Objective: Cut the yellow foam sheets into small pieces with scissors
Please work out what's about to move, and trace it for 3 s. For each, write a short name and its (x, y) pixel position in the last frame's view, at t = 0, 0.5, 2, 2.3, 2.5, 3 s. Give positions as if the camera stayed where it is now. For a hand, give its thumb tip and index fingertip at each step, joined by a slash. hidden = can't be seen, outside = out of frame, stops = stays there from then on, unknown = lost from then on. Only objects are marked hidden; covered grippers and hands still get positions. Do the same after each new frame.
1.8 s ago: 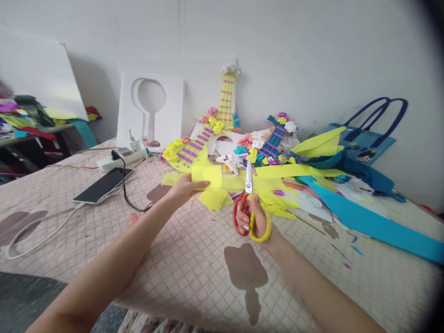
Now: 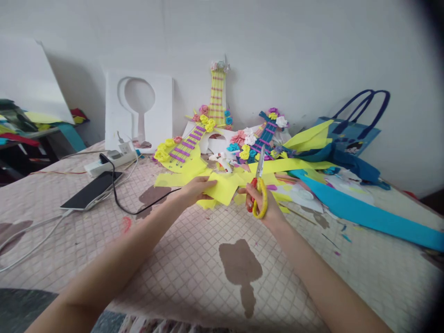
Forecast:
red and yellow scissors: (259, 184) (257, 185) (229, 203) (225, 209) stops
small yellow foam piece: (223, 188) (217, 221) stops
long yellow foam strip: (224, 180) (224, 180) (217, 179) (215, 178) (213, 178) (195, 168)
left hand: (220, 182)/(219, 184) (223, 197)/(224, 193) (167, 173)/(164, 175) unknown
right hand: (247, 185)/(247, 192) (246, 186)/(246, 194) (233, 212)/(234, 202) (231, 216)/(231, 206) (233, 199)/(233, 197) (200, 167)/(199, 169)

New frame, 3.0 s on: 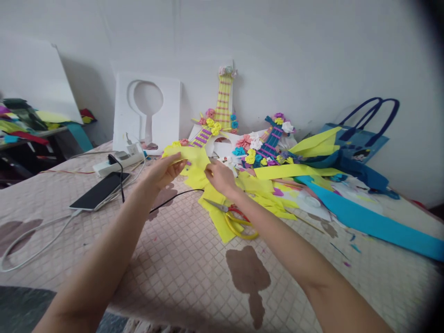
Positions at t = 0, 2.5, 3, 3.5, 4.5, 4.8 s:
long yellow foam strip: (205, 173) (226, 166) (226, 172) (230, 182) (215, 185) (219, 187)
left hand: (181, 155)/(183, 152) (171, 177)/(169, 175) unknown
right hand: (207, 170)/(206, 173) (288, 153)/(285, 151) (274, 173)/(268, 167) (228, 224)/(217, 209) (233, 214)/(232, 202) (228, 211)/(224, 202)

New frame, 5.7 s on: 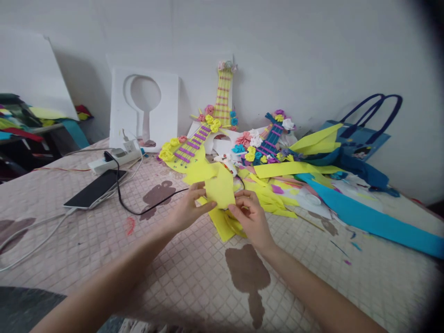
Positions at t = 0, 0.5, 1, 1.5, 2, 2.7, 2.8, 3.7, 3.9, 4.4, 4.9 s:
long yellow foam strip: (220, 187) (220, 188) (223, 190) (223, 193) (222, 207) (222, 209) (222, 210) (225, 207) (229, 206) (230, 227) (229, 229)
left hand: (217, 204)/(215, 203) (216, 200)/(212, 200) (219, 202)/(211, 188) (222, 207)/(219, 200) (211, 190)/(217, 194) (224, 210)/(220, 205) (224, 208)/(221, 206) (230, 195)/(228, 199) (229, 182)/(229, 192) (218, 183)/(230, 208) (225, 197)/(222, 203)
right hand: (231, 207)/(233, 211) (231, 205)/(232, 200) (235, 205)/(238, 187) (232, 204)/(233, 198) (236, 204)/(233, 205) (232, 204)/(231, 208) (231, 205)/(232, 209) (237, 195)/(236, 199) (241, 187)/(240, 192) (240, 190)/(240, 196) (235, 196)/(237, 203)

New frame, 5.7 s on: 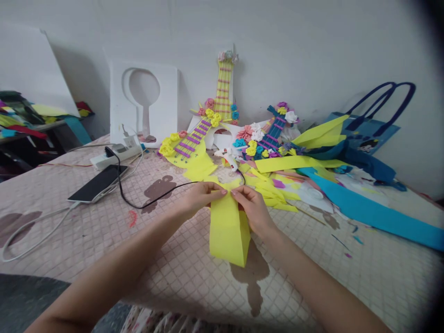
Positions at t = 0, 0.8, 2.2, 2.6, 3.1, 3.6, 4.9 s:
long yellow foam strip: (228, 227) (228, 226) (229, 220) (227, 225) (228, 211) (234, 203) (234, 203)
left hand: (228, 193)/(225, 196) (220, 181)/(224, 192) (219, 180)/(220, 191) (225, 189)/(221, 197) (224, 190)/(220, 196) (226, 193)/(221, 186) (227, 196)/(227, 189)
right hand: (233, 192)/(234, 198) (236, 190)/(234, 199) (234, 195)/(234, 198) (235, 192)/(237, 199) (235, 193)/(237, 184) (239, 192)/(246, 175) (238, 195)/(238, 190)

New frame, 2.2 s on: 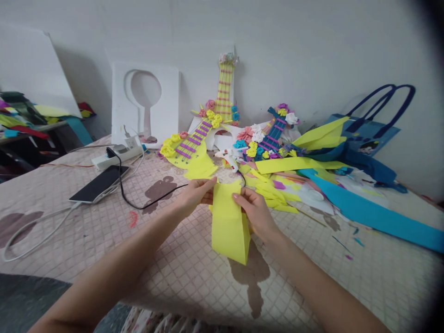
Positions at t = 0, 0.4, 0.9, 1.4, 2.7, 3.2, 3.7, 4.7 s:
long yellow foam strip: (230, 221) (228, 226) (229, 212) (234, 204) (235, 204) (236, 205) (236, 209) (238, 208)
left hand: (220, 181)/(221, 192) (226, 190)/(222, 198) (225, 191)/(220, 197) (227, 194)/(222, 187) (227, 197)/(228, 190) (226, 193)/(226, 190) (227, 192)/(227, 192) (227, 192)/(231, 195)
right hand: (234, 196)/(234, 199) (236, 193)/(238, 200) (235, 194)/(238, 185) (240, 193)/(247, 175) (239, 196)/(239, 191) (242, 194)/(240, 193) (241, 194)/(241, 196) (244, 190)/(245, 193)

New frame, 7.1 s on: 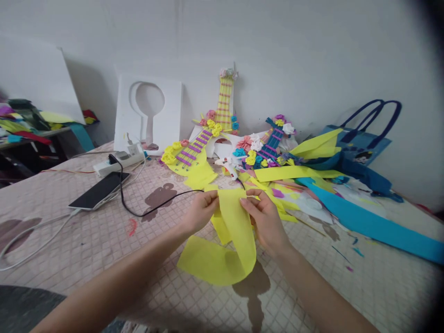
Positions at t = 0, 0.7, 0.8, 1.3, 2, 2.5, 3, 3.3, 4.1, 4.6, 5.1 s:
long yellow foam strip: (240, 242) (244, 244) (245, 244) (245, 244) (247, 253) (246, 253) (245, 252) (246, 253) (240, 254) stops
left hand: (225, 202)/(232, 203) (230, 203)/(233, 209) (230, 204)/(233, 210) (231, 205)/(231, 212) (234, 207)/(236, 208) (228, 203)/(236, 199) (231, 204)/(238, 203) (231, 205)/(237, 206) (232, 201)/(233, 208) (227, 197)/(229, 205) (228, 198)/(227, 206)
right hand: (243, 199)/(248, 196) (247, 197)/(247, 194) (246, 197)/(246, 194) (247, 196)/(246, 194) (246, 198)/(247, 201) (244, 198)/(246, 202) (240, 201)/(242, 202) (240, 201)/(243, 205) (239, 203)/(241, 206) (244, 197)/(241, 201) (243, 200)/(243, 205)

